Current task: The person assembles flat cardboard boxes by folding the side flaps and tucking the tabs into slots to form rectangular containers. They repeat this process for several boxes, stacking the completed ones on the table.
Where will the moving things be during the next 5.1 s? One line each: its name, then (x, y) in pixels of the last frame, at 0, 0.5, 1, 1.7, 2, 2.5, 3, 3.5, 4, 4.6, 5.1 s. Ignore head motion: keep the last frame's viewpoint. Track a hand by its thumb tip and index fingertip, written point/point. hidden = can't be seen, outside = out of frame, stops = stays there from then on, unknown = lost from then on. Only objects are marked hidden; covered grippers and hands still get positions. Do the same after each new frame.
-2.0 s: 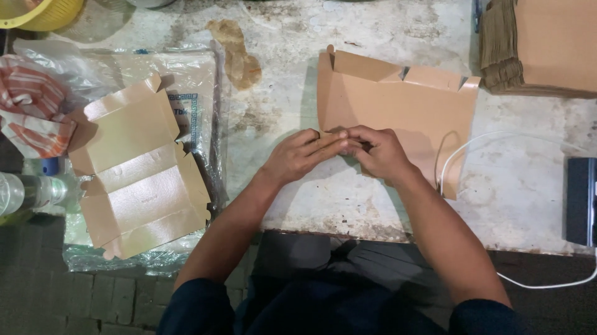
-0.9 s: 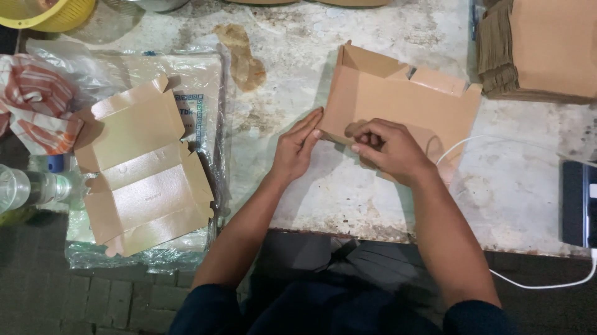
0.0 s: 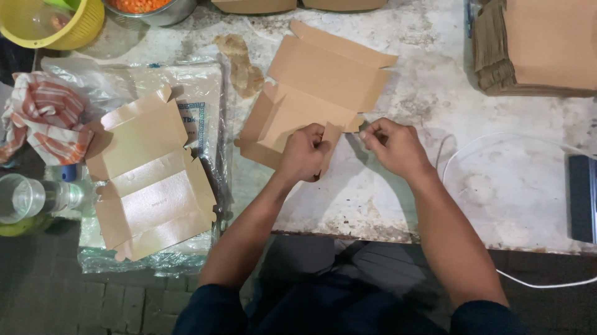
brown cardboard folding box: (315, 100) (321, 98) (307, 105) (311, 117) (306, 116) (304, 116) (304, 116) (301, 125) (293, 131) (307, 107) (321, 101)
left hand: (327, 144)/(327, 139) (339, 142)/(342, 141) (344, 138)/(345, 140) (349, 148)/(347, 145) (350, 146)/(343, 139) (344, 144)/(334, 130) (348, 148)/(340, 132) (352, 150)/(348, 133) (346, 146)/(347, 137) (351, 173)/(338, 141) (271, 138)/(276, 118)
right hand: (365, 136)/(368, 137) (350, 132)/(362, 106) (354, 136)/(348, 127) (356, 136)/(354, 130) (354, 136)/(357, 133) (352, 138)/(354, 129) (352, 135)/(358, 120) (350, 140)/(355, 137) (351, 132)/(344, 127) (347, 142)/(352, 113) (385, 111)/(398, 90)

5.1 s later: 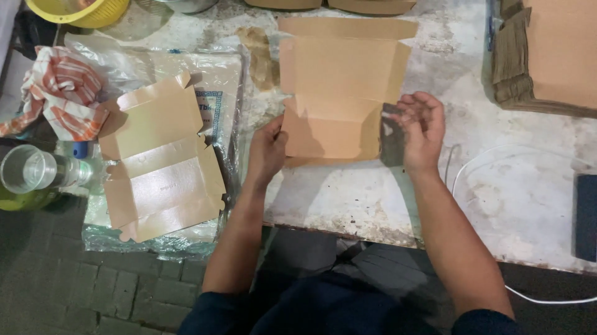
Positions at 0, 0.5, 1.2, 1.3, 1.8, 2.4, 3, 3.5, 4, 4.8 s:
brown cardboard folding box: (340, 100) (369, 94) (379, 95) (379, 96) (407, 95) (418, 100) (429, 111) (424, 113) (424, 118) (416, 116)
left hand: (287, 132)/(294, 113) (340, 146)/(342, 120) (344, 130)/(335, 120) (351, 131)/(336, 120) (357, 123)/(361, 122) (362, 133)/(362, 130) (368, 138)/(368, 131) (366, 133)/(370, 116) (366, 143)/(369, 127) (355, 130)/(359, 130)
right hand: (403, 115)/(418, 96) (355, 155)/(366, 131) (371, 147)/(365, 128) (371, 148)/(365, 129) (373, 142)/(372, 132) (373, 137)/(379, 137) (375, 134)/(381, 127) (377, 141)/(380, 137) (377, 141)/(381, 144) (361, 156)/(375, 135)

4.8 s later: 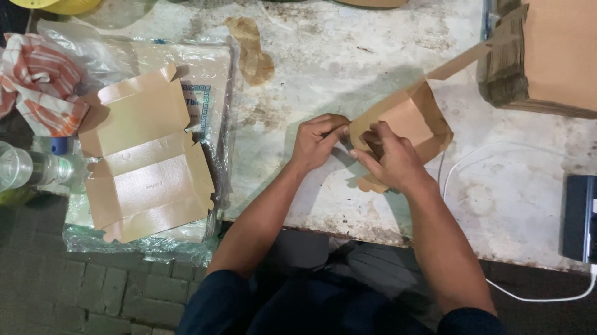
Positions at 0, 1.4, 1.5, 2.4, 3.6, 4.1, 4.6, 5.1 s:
brown cardboard folding box: (412, 114) (427, 98) (427, 99) (416, 97) (352, 76) (355, 70) (355, 71) (355, 97)
left hand: (350, 127)/(353, 127) (368, 138)/(361, 138) (368, 138)/(360, 138) (366, 136)/(360, 129) (295, 107)/(299, 102) (314, 122)/(312, 119) (311, 122)/(295, 90) (258, 94)/(269, 79)
right hand: (355, 154)/(370, 132) (380, 126)/(382, 127) (379, 127)/(382, 128) (377, 132)/(381, 130) (383, 128)/(399, 97) (373, 133)/(394, 109) (374, 129)/(392, 115) (443, 98)/(435, 96)

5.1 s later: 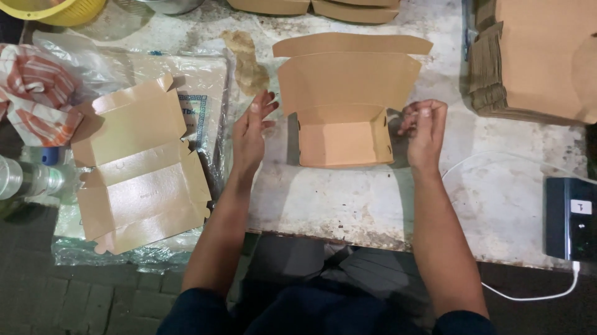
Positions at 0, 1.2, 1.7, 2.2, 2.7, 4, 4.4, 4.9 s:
brown cardboard folding box: (347, 107) (358, 130) (321, 144) (313, 152) (311, 153) (339, 155) (340, 152) (347, 149)
left hand: (255, 104)/(265, 90) (316, 107)/(303, 86) (395, 131)/(379, 132) (371, 140)/(371, 143) (373, 143)/(373, 144) (344, 143)/(344, 132) (305, 116)/(318, 111) (301, 124)/(317, 111)
right hand: (429, 107)/(421, 106) (396, 126)/(432, 113) (369, 156)/(376, 139) (383, 144)/(383, 140) (378, 148)/(381, 140) (397, 133)/(399, 123) (408, 129)/(406, 126) (409, 127)/(409, 123)

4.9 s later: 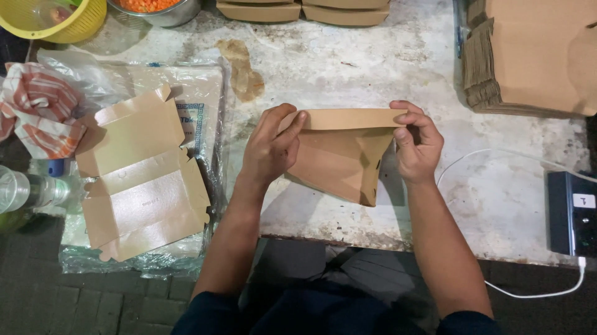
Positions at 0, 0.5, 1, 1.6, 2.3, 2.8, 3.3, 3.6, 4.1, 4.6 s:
brown cardboard folding box: (339, 151) (340, 149) (348, 142) (364, 91) (379, 92) (385, 95) (381, 95) stops
left hand: (292, 127)/(306, 115) (299, 125)/(300, 108) (302, 135)/(295, 103) (341, 135)/(344, 126) (358, 145)/(355, 139) (357, 141)/(357, 137) (356, 138)/(356, 135) stops
right hand: (399, 127)/(400, 122) (379, 128)/(394, 121) (399, 118)/(419, 107) (398, 143)/(398, 105) (364, 141)/(367, 139) (365, 144)/(366, 140) (363, 142)/(366, 136) (366, 138)/(365, 135) (362, 138)/(359, 137) (358, 138)/(359, 135)

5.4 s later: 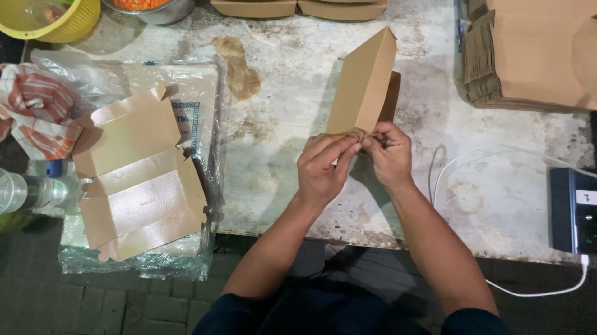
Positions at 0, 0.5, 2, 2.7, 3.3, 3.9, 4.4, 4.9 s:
brown cardboard folding box: (366, 87) (364, 87) (362, 82) (347, 86) (349, 86) (341, 93) (312, 101) (323, 103)
left hand: (357, 143)/(359, 139) (357, 142)/(356, 139) (354, 140)/(360, 122) (358, 141)/(360, 127) (352, 141)/(356, 124) (354, 147)/(342, 125) (322, 151)/(290, 136) (319, 147)/(300, 127)
right hand: (363, 136)/(366, 133) (366, 139)/(360, 135) (363, 139)/(369, 135) (364, 138)/(359, 140) (361, 142)/(361, 140) (376, 135)/(377, 120) (348, 137)/(353, 113) (333, 155)/(334, 136)

